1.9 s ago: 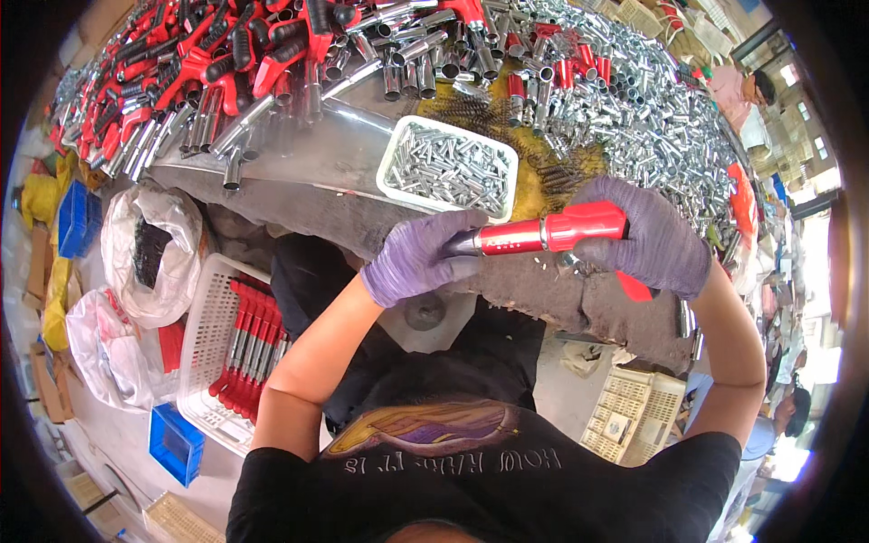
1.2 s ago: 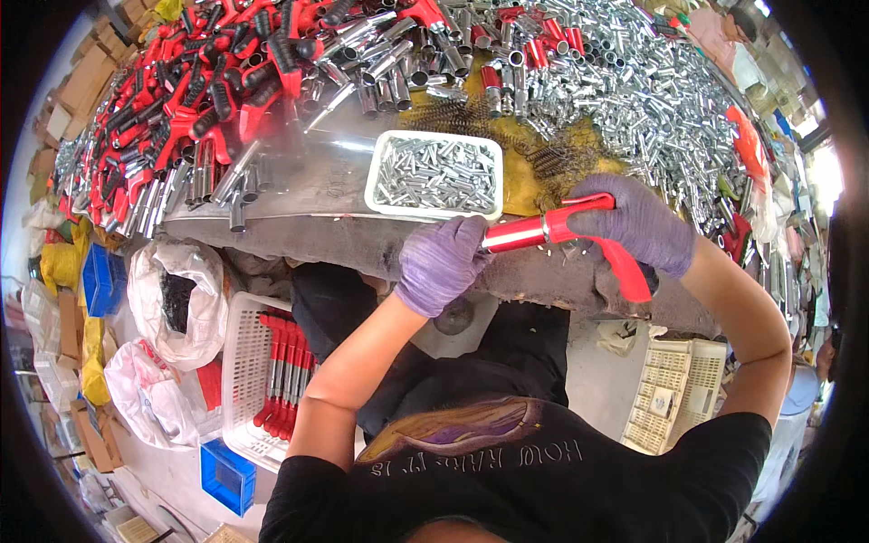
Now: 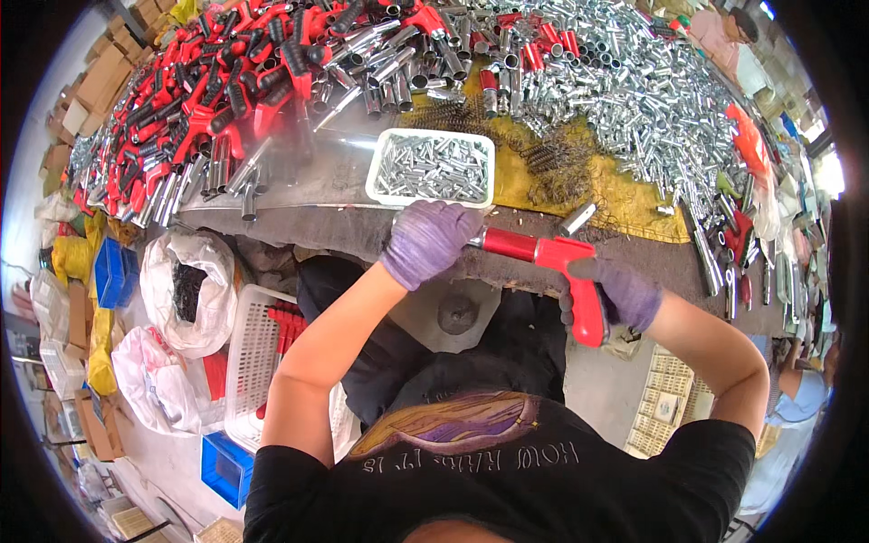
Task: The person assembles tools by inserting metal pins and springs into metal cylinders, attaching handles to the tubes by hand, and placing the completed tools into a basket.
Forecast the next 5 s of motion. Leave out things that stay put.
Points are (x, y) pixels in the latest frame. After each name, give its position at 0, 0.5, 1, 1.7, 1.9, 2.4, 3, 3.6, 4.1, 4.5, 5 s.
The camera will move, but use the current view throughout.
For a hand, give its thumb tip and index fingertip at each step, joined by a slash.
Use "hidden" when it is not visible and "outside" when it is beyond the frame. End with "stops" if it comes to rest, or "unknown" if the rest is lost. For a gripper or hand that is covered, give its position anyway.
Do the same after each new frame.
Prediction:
red-handled tool with chrome barrel: (535, 250) (534, 259) (530, 255) (490, 274) (496, 272) (501, 269) (487, 275) (498, 270) stops
small ridged metal plunger: hidden hidden hidden (618, 167) (592, 203) (556, 226) (498, 233) (543, 231) hidden hidden hidden
short chrome sleeve cap: hidden hidden hidden hidden hidden hidden hidden (596, 220) (539, 251) stops
left hand: (468, 241)/(473, 215) (478, 261)/(486, 227) (459, 239)/(468, 205) (523, 272)/(509, 250) (521, 264)/(514, 265) (523, 274)/(517, 260) (505, 276)/(492, 275) (528, 275)/(523, 263) (530, 283)/(530, 252) (534, 289)/(536, 257) (526, 291)/(521, 271)
right hand: (583, 259)/(588, 230) (593, 254)/(591, 226) (563, 315)/(552, 270) (623, 176)/(623, 165) (590, 205)/(586, 191) (553, 240)/(549, 223) (717, 158)/(720, 167) (599, 232)/(590, 202) (554, 258)/(533, 228) (549, 271)/(534, 236) (525, 282)/(532, 250)

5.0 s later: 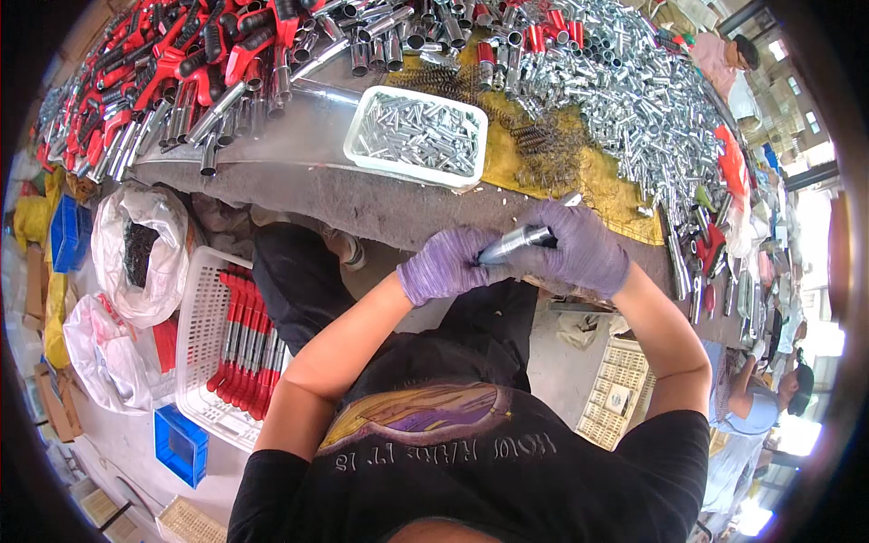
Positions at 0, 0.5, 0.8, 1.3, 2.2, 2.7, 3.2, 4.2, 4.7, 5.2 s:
red-handled tool with chrome barrel: (478, 258) (478, 271) (483, 268) (470, 280) (452, 315) (416, 302) hidden hidden hidden hidden
short chrome sleeve cap: (530, 236) (515, 265) (521, 250) (503, 263) hidden hidden hidden hidden hidden hidden
left hand: (505, 277)/(501, 255) (503, 286)/(493, 265) (504, 281)/(508, 260) (507, 286)/(498, 275) (459, 306)/(467, 307) (414, 292)/(420, 293) (463, 315)/(465, 300) (483, 293)/(483, 287) (465, 307)/(463, 300) (453, 320)/(451, 317)
right hand: (513, 269)/(519, 235) (514, 287)/(512, 246) (495, 261)/(529, 243) (488, 286)/(506, 253) (457, 330)/(459, 311) (413, 309)/(415, 290) (408, 284)/(417, 266) (433, 302)/(441, 286) (419, 302)/(426, 286) (414, 302)/(419, 287)

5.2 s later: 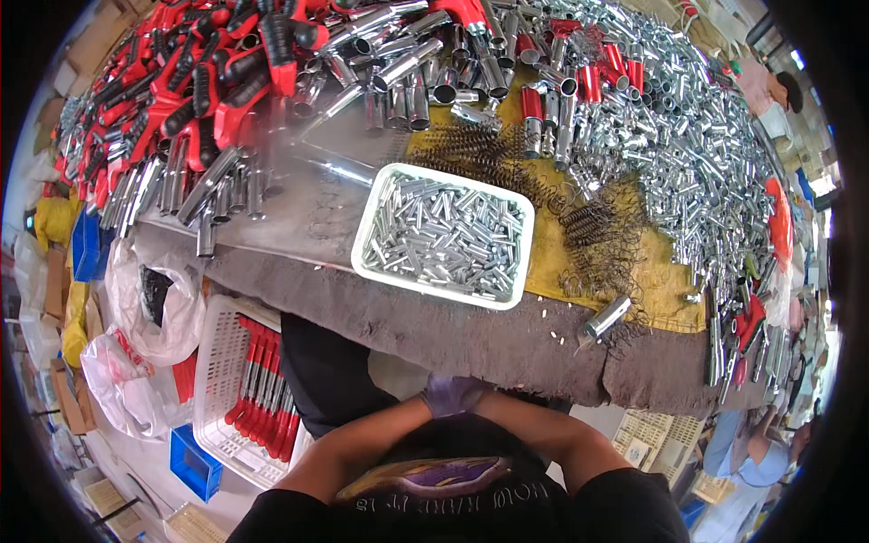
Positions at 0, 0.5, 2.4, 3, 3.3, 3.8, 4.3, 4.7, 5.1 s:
slotted silver metal cylinder: hidden hidden (712, 315) (691, 338) (545, 329) (492, 324) (492, 325) (575, 181) (578, 188)
dark coil spring: hidden hidden hidden hidden hidden hidden hidden (603, 241) (620, 274)
left hand: (476, 394)/(475, 388) (357, 305)/(364, 304) (250, 337)/(239, 318) (585, 395)/(604, 350) (543, 376)/(547, 337) (490, 368)/(492, 350) (506, 369)/(497, 356) (585, 251)/(555, 180) (586, 276)/(579, 244)
right hand: (436, 386)/(443, 367) (495, 394)/(482, 398) (706, 330)/(709, 328) (704, 332)/(706, 318) (596, 178)/(601, 157) (642, 169)/(643, 159) (651, 163)/(646, 188) (634, 191)/(624, 212) (655, 261)/(660, 231)

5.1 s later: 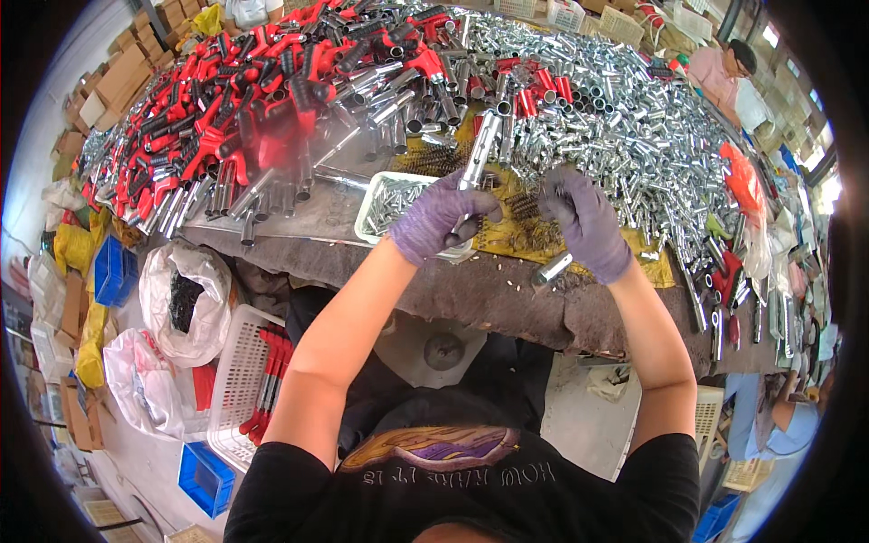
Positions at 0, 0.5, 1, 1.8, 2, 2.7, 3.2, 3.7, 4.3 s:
slotted silver metal cylinder: (479, 155) (481, 159) (470, 160) (495, 150) (516, 157) (454, 208) (336, 227) (323, 258) (386, 314)
dark coil spring: (527, 206) (517, 209) (525, 219) (523, 202) (526, 205) (486, 165) hidden hidden hidden
long chrome tube: (342, 179) (342, 179) (342, 179) (342, 179) (342, 179) (342, 179) (350, 178) (355, 154) (402, 253)
left hand: (493, 203)/(496, 193) (498, 207)/(497, 191) (497, 201)/(494, 190) (507, 167)/(504, 180) (532, 178)/(508, 192) (445, 228)/(456, 219) (329, 247)/(348, 233) (313, 265)/(326, 266) (365, 296)/(392, 297)
right hand: (553, 194)/(553, 174) (538, 221)/(531, 214) (550, 224)/(527, 231) (547, 237)/(529, 221) (555, 243)/(538, 235) (494, 144)/(488, 143) (338, 163)/(350, 155) (343, 136)/(354, 115) (384, 198)/(399, 196)

